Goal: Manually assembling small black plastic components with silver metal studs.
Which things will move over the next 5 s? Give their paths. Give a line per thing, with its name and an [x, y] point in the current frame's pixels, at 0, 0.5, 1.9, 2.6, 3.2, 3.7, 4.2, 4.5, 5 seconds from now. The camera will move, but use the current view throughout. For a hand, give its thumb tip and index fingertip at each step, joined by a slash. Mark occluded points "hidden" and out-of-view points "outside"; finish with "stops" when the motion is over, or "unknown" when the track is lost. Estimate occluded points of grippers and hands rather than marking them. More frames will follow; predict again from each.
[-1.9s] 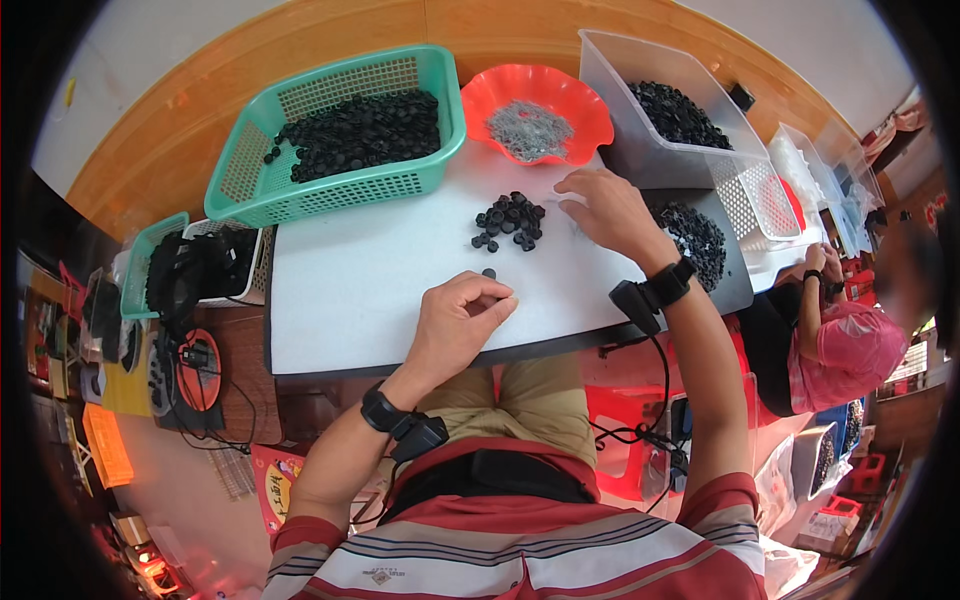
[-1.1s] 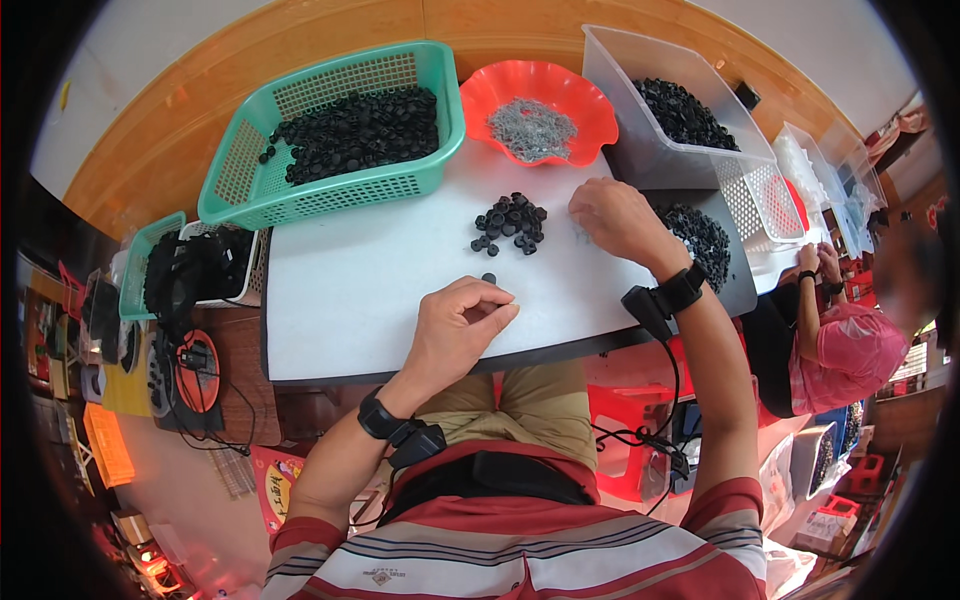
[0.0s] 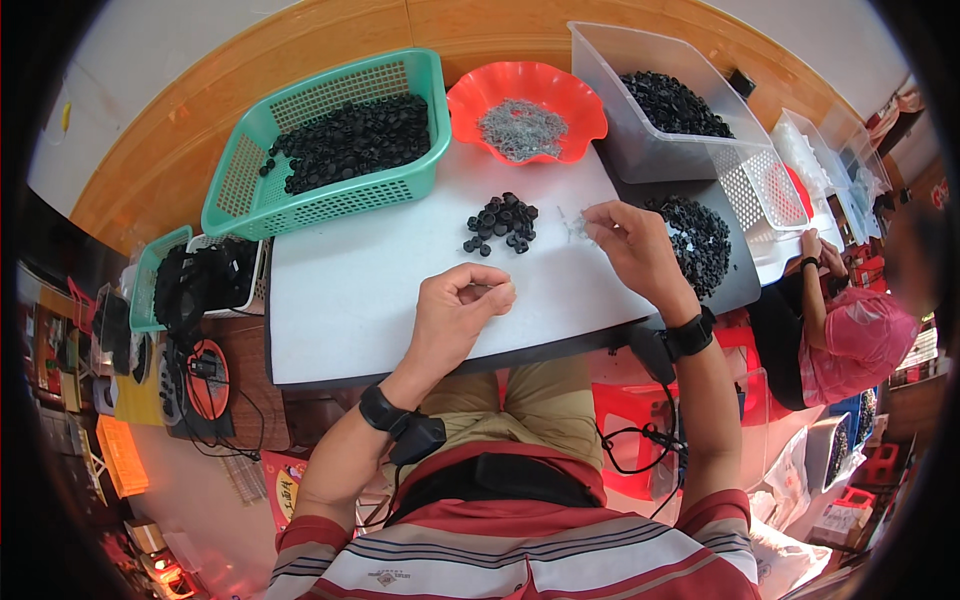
small black plastic component: hidden hidden [568, 270] [565, 283] hidden hidden [573, 304] stops
silver metal stud: hidden [574, 263] [577, 276] [569, 291] hidden hidden hidden hidden hidden
left hand: [508, 291]/[507, 284] [567, 273]/[565, 262] [552, 259]/[560, 259] [547, 271]/[559, 272] [554, 287]/[564, 284] [559, 292]/[568, 292] [557, 291]/[566, 292] [555, 293]/[565, 291] [564, 299]/[569, 299]
right hand: [593, 231]/[591, 219] [581, 267]/[575, 256] [576, 289]/[579, 275] [570, 300]/[573, 287] [570, 312]/[571, 300] [572, 314]/[575, 301] [572, 316]/[580, 305] [569, 322]/[578, 309] [581, 313]/[581, 301]

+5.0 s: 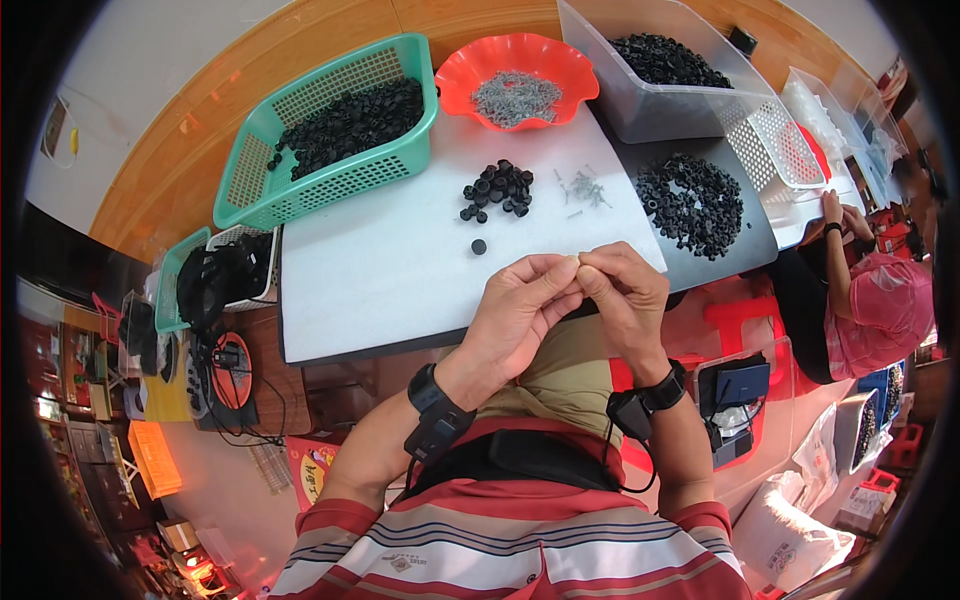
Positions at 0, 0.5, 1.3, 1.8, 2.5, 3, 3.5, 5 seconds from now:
round black plastic cap: [478, 246] [478, 246] [478, 246] [478, 246] [478, 246] [488, 249] [498, 251] [515, 266]
small black plastic component: [571, 272] [574, 276] [564, 265] [569, 265] [577, 263] [569, 267] [542, 265] [523, 270]
silver metal stud: hidden hidden [564, 253] [566, 255] [567, 258] [558, 261] [530, 261] hidden
left hand: [561, 260]/[568, 261] [558, 262]/[562, 267] [549, 254]/[561, 250] [550, 256]/[555, 248] [494, 255]/[490, 239] [489, 255]/[490, 246] [482, 251]/[495, 237] [495, 261]/[509, 257]
right hand: [580, 275]/[579, 261] [565, 294]/[567, 253] [558, 282]/[565, 253] [561, 274]/[570, 252] [565, 274]/[579, 252] [561, 278]/[573, 256] [538, 279]/[547, 256] [519, 285]/[527, 263]

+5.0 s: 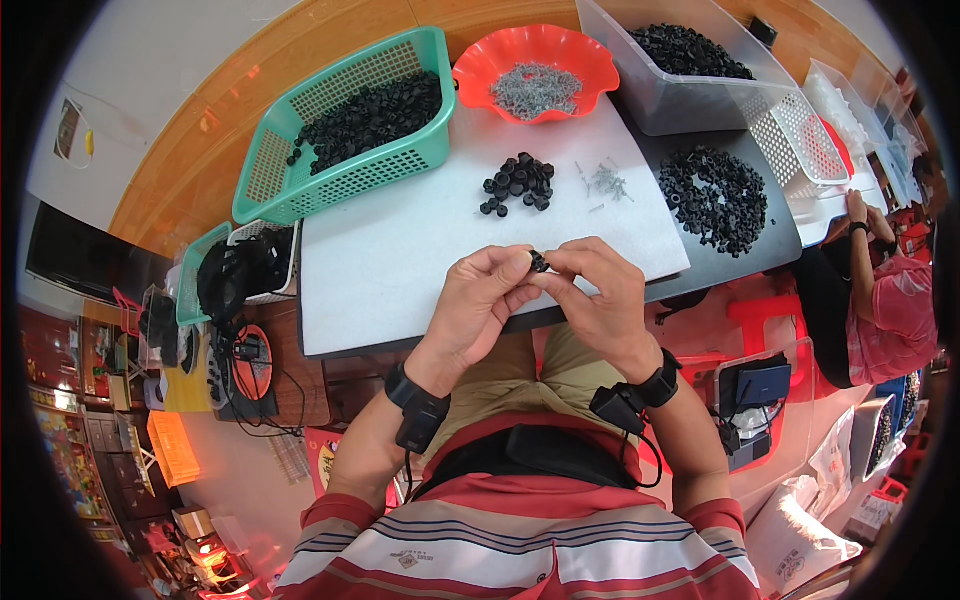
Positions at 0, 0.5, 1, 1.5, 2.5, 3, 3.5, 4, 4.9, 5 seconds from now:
round black plastic cap: [535, 261] [536, 262] [541, 262] [543, 262] [554, 261] [561, 266] [566, 270] [566, 268] hidden hidden
small black plastic component: [543, 265] [542, 266] [546, 267] [547, 267] [557, 267] [564, 271] [567, 273] [568, 272] hidden hidden
left hand: [515, 256]/[529, 252] [519, 262]/[534, 254] [525, 264]/[538, 254] [528, 264]/[540, 250] [537, 266]/[549, 250] [544, 274]/[555, 259] [553, 276]/[563, 261] [553, 275]/[561, 260] [395, 131]/[382, 115] [446, 171]/[435, 156]
right hand: [539, 280]/[547, 258] [543, 279]/[551, 257] [546, 281]/[554, 259] [546, 281]/[555, 259] [558, 278]/[564, 252] [563, 282]/[571, 258] [563, 283]/[574, 266] [561, 281]/[566, 259] [608, 209]/[611, 199] [617, 197]/[617, 190]

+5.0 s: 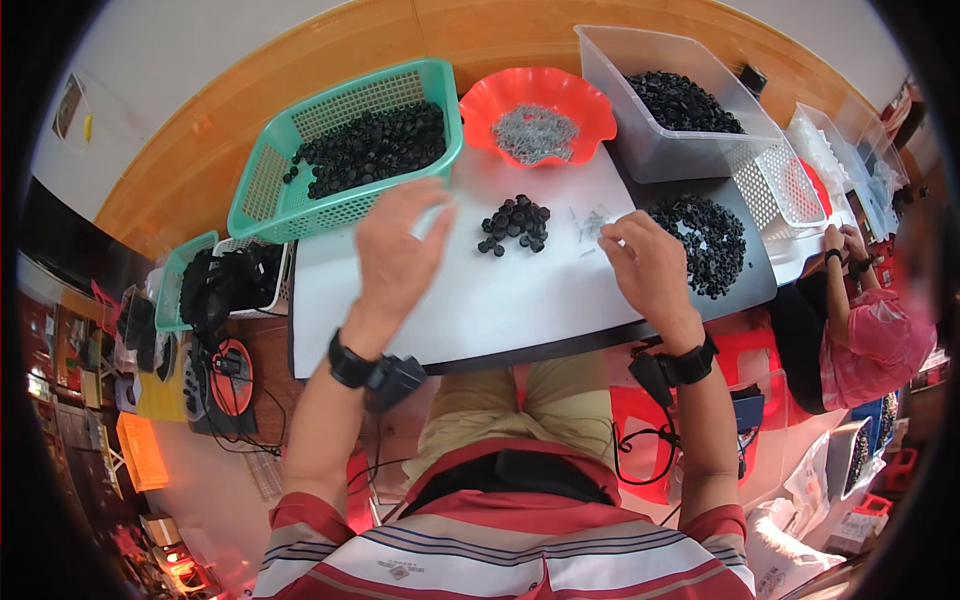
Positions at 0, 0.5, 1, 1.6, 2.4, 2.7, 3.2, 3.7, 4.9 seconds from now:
small black plastic component: hidden [498, 251] [500, 252] [518, 274] [548, 312] [548, 320] hidden hidden [573, 284]
silver metal stud: hidden hidden hidden [565, 277] [552, 302] hidden hidden hidden [566, 277]
left hand: [449, 210]/[440, 194] [490, 267]/[488, 250] [497, 264]/[497, 247] [523, 292]/[524, 279] [551, 322]/[538, 294] [552, 332]/[535, 297] [554, 328]/[543, 302] [547, 299]/[555, 289] [536, 267]/[524, 250]
right hand: [607, 243]/[607, 236] [613, 204]/[604, 194] [620, 207]/[613, 199] [572, 279]/[568, 268] [564, 308]/[558, 296] [568, 324]/[551, 311] [556, 335]/[546, 310] [551, 319]/[553, 293] [567, 295]/[578, 275]

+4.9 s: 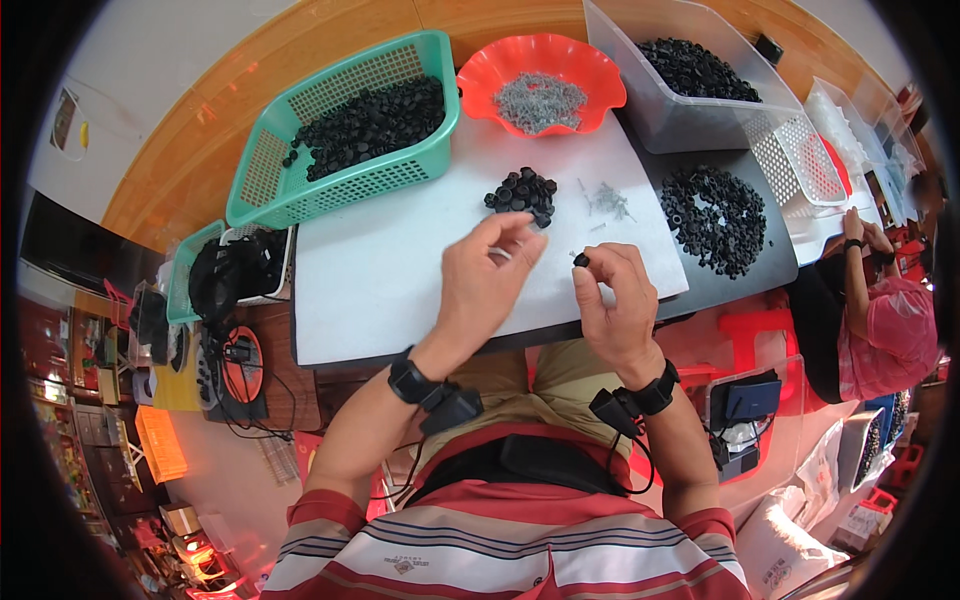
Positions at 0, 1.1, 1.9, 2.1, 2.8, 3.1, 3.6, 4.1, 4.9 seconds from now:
small black plastic component: [581, 261] [585, 264] [568, 271] [559, 276] [554, 280] [557, 282] [557, 286] stops
silver metal stud: [573, 253] [576, 261] [556, 270] [550, 273] hidden hidden hidden hidden hidden
round black plastic cap: hidden [526, 256] [539, 265] [543, 271] [547, 277] [551, 279] [551, 281] [555, 283] [559, 288]
left hand: [541, 243]/[529, 225] [535, 265]/[529, 250] [521, 256]/[534, 251] [525, 261]/[537, 258] [531, 267]/[543, 266] [534, 273]/[543, 271] [535, 280]/[550, 272] [543, 288]/[555, 274] [552, 297]/[558, 281]
right hand: [575, 273]/[586, 252] [581, 277]/[588, 258] [567, 284]/[572, 263] [559, 286]/[563, 264] [552, 292]/[553, 265] [555, 292]/[557, 267] [556, 296]/[563, 273] [561, 297]/[567, 275] [559, 301]/[566, 285]

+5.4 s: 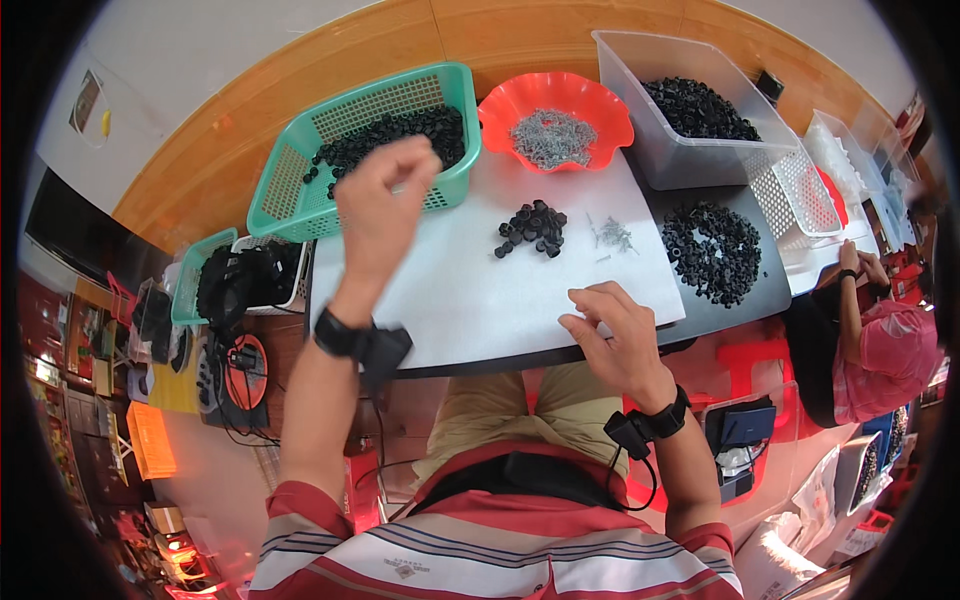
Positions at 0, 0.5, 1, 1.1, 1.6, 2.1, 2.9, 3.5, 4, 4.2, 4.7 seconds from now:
small black plastic component: hidden hidden hidden hidden hidden hidden [550, 301] [550, 308] [555, 311] [543, 299] [529, 296]
left hand: [429, 166]/[424, 155] [525, 260]/[524, 245] [534, 285]/[532, 267] [556, 300]/[555, 284] [553, 296]/[551, 294] [501, 264]/[496, 244] [551, 310]/[545, 283] [552, 316]/[548, 293] [555, 319]/[555, 295] [548, 310]/[545, 281] [534, 308]/[533, 288]
right hand: [564, 325]/[571, 296] [612, 266]/[608, 252] [602, 271]/[598, 252] [587, 295]/[587, 271] [569, 316]/[571, 305] [572, 304]/[578, 297] [565, 302]/[567, 297] [566, 311]/[568, 305] [564, 311]/[565, 304] [563, 277]/[562, 264] [557, 269]/[560, 260]

